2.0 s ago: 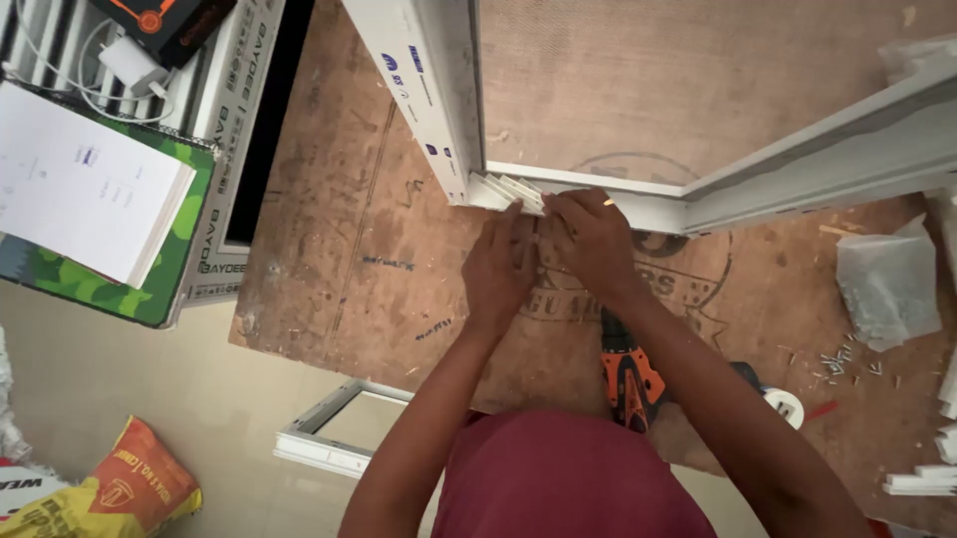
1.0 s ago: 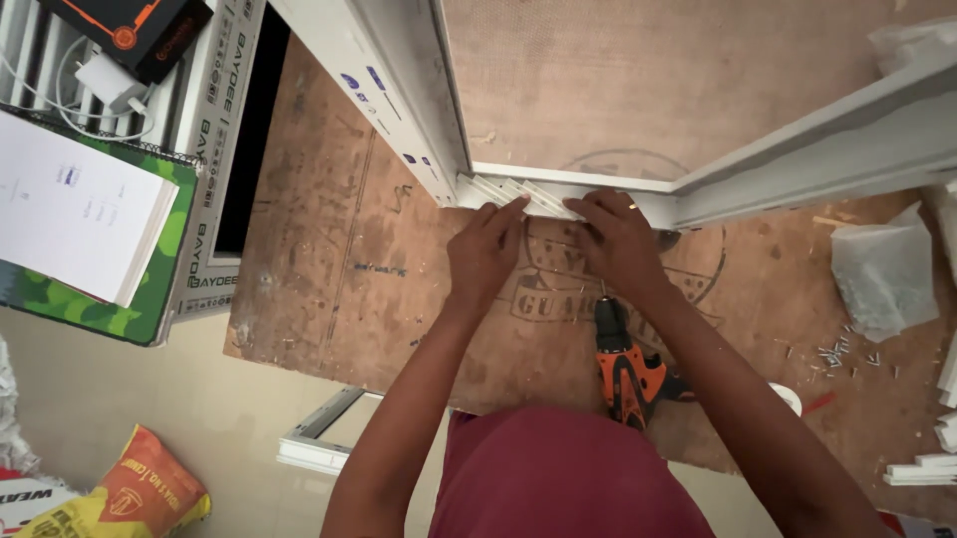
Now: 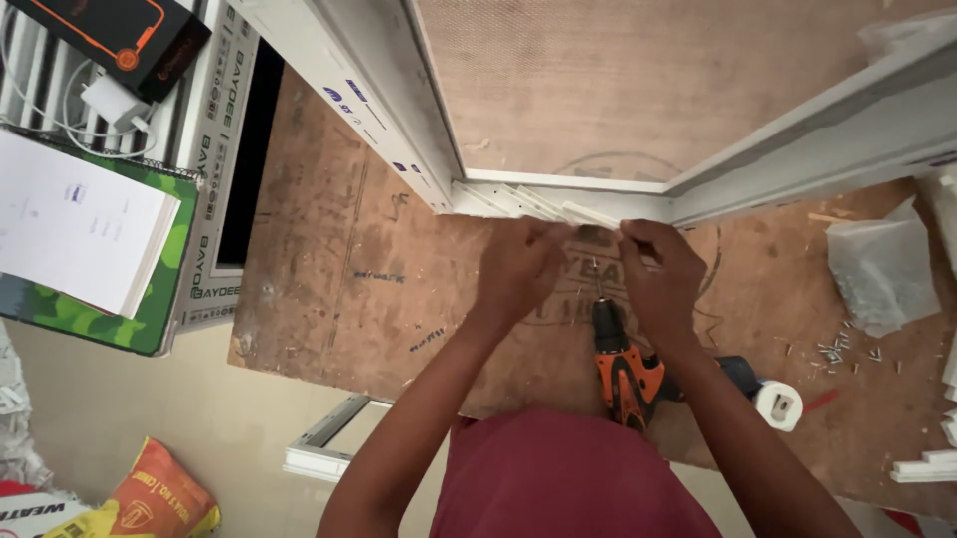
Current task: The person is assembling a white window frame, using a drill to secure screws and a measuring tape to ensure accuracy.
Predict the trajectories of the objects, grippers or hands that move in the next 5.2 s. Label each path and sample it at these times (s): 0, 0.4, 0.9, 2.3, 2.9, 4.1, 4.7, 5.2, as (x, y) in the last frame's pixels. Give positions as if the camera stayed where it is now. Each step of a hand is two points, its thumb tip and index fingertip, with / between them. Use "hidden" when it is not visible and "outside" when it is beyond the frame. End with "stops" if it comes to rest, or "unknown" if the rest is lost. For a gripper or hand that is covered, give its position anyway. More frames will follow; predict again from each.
short white plastic strip: (589, 214) (554, 201) stops
short white plastic strip: hidden hidden hidden hidden hidden (637, 266) (598, 198) (579, 201)
left hand: (558, 251)/(574, 227) (553, 249)/(554, 200) (548, 243)/(553, 202) (535, 237)/(557, 200) (544, 239)/(567, 203) (535, 234)/(555, 198) stops
right hand: (623, 233)/(629, 225) (585, 226)/(578, 216) (584, 227)/(579, 211) (682, 380)/(660, 327) (939, 391)/(943, 384) (634, 268)/(641, 245) (623, 206)/(632, 211) (597, 204)/(599, 211)

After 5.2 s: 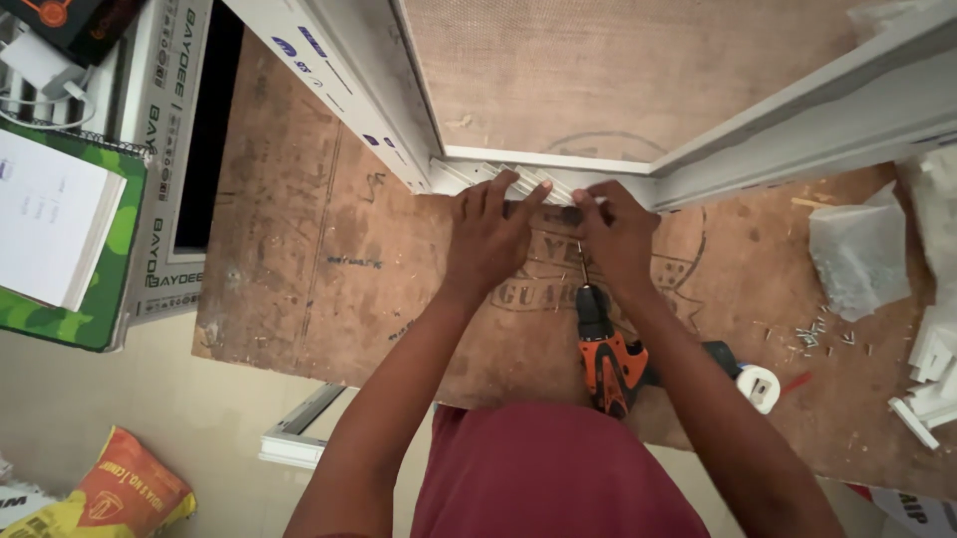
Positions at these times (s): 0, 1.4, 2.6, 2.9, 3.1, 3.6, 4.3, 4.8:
orange and black cordless drill: (612, 363) (612, 363) (621, 364) (654, 315) (675, 261) (651, 216) (635, 191) (625, 190)
right hand: (584, 191)/(585, 199) (600, 215)/(583, 196) (656, 400)/(641, 347) (677, 362)/(687, 301) (670, 308)/(698, 275) (649, 260)/(669, 228) (628, 238)/(656, 213) (617, 236)/(648, 199)

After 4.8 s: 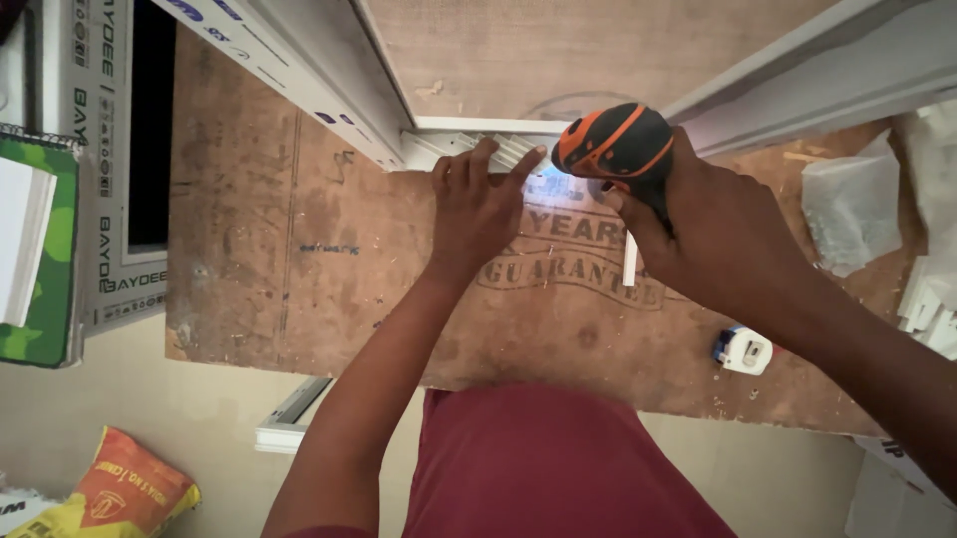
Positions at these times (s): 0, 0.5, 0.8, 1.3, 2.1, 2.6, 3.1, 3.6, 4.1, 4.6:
orange and black cordless drill: (619, 148) (624, 144) (620, 148) (614, 146) (700, 203) (698, 279) (697, 274) (690, 283) (687, 272) (698, 259)
left hand: (512, 187)/(538, 147) (510, 189)/(538, 146) (508, 188)/(539, 144) (508, 184)/(539, 144) (516, 191)/(519, 148) (533, 233)/(532, 212) (556, 267)/(560, 248) (551, 269)/(553, 250) (553, 263)/(555, 245) (544, 255)/(541, 233)
right hand: (612, 201)/(645, 157) (618, 201)/(660, 140) (616, 203)/(651, 146) (611, 201)/(651, 150) (691, 263)/(736, 229) (697, 325)/(710, 293) (687, 316)/(716, 295) (671, 326)/(701, 295) (669, 316)/(696, 287) (678, 299)/(702, 268)

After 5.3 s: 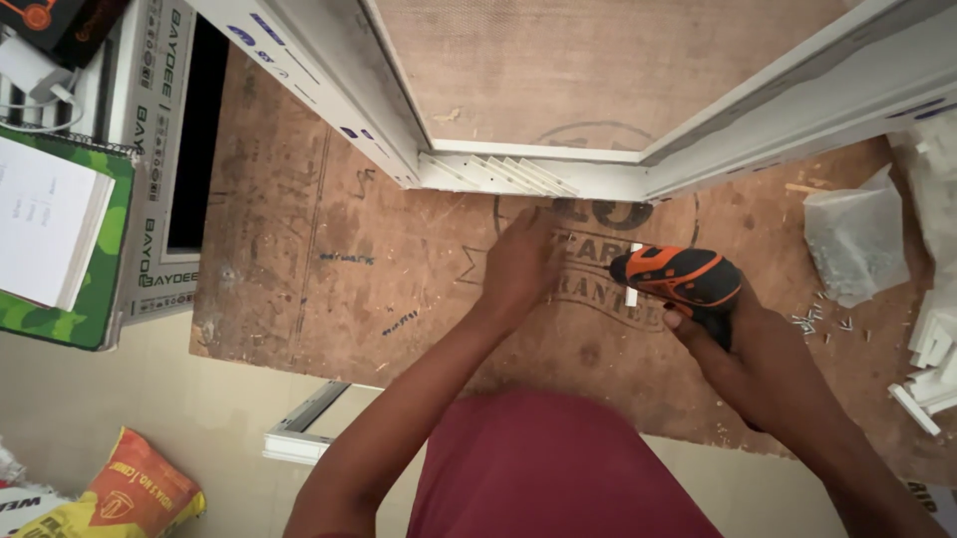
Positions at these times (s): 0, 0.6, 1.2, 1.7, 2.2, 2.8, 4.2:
orange and black cordless drill: (683, 278) (672, 269) (637, 252) (661, 208) (625, 177) (626, 176) (579, 159)
left hand: (561, 246)/(560, 223) (562, 264)/(573, 228) (556, 241)/(559, 219) (528, 186)/(526, 173) (533, 179)/(525, 171) (533, 182)/(529, 169) (531, 193)/(523, 168)
right hand: (669, 314)/(702, 298) (660, 310)/(689, 295) (642, 293)/(665, 238) (643, 257)/(671, 221) (614, 228)/(638, 192) (613, 222)/(636, 195) (573, 199)/(615, 162)

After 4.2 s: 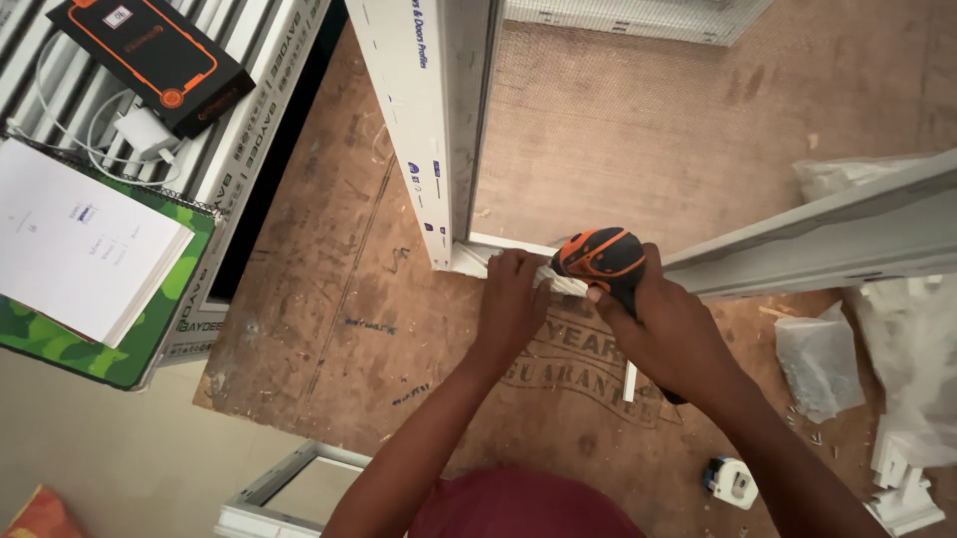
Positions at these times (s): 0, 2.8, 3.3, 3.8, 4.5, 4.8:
orange and black cordless drill: (603, 262) hidden hidden (518, 431) stops
left hand: (546, 282)/(542, 261) (554, 274)/(555, 244) (571, 281)/(573, 267) (567, 282)/(564, 268) (553, 290)/(564, 268) (552, 290)/(558, 272)

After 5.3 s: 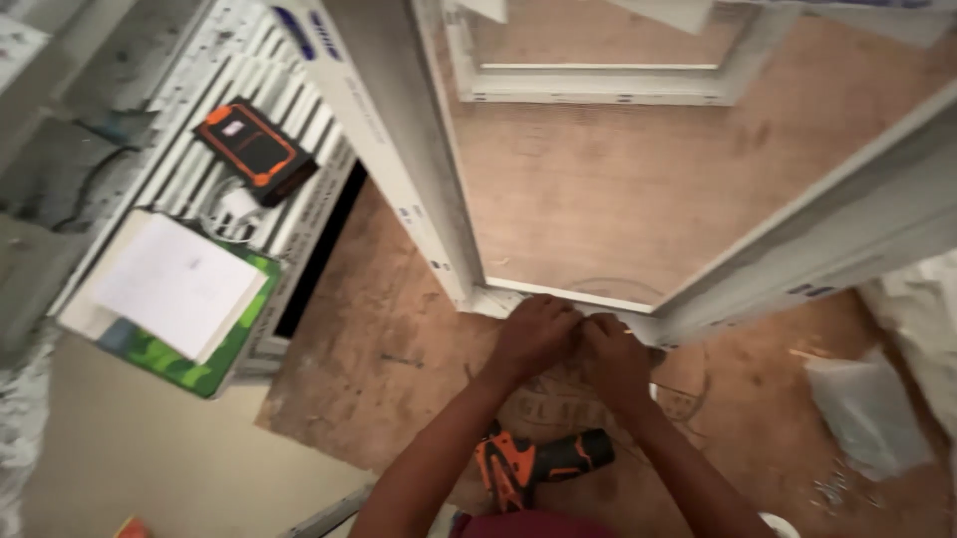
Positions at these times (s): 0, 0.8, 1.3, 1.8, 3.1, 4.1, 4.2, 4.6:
short white plastic strip: hidden (594, 322) (593, 331) (625, 340) hidden hidden hidden hidden
left hand: (573, 336)/(577, 316) (557, 338)/(573, 323) (566, 340)/(582, 321) (614, 351)/(627, 326) (603, 364)/(609, 327) stops
right hand: (584, 343)/(581, 328) (619, 346)/(618, 332) (604, 349)/(605, 324) (633, 357)/(640, 341) (637, 349)/(636, 330) (651, 423)/(671, 391) (654, 421)/(667, 390) (643, 398)/(653, 359)

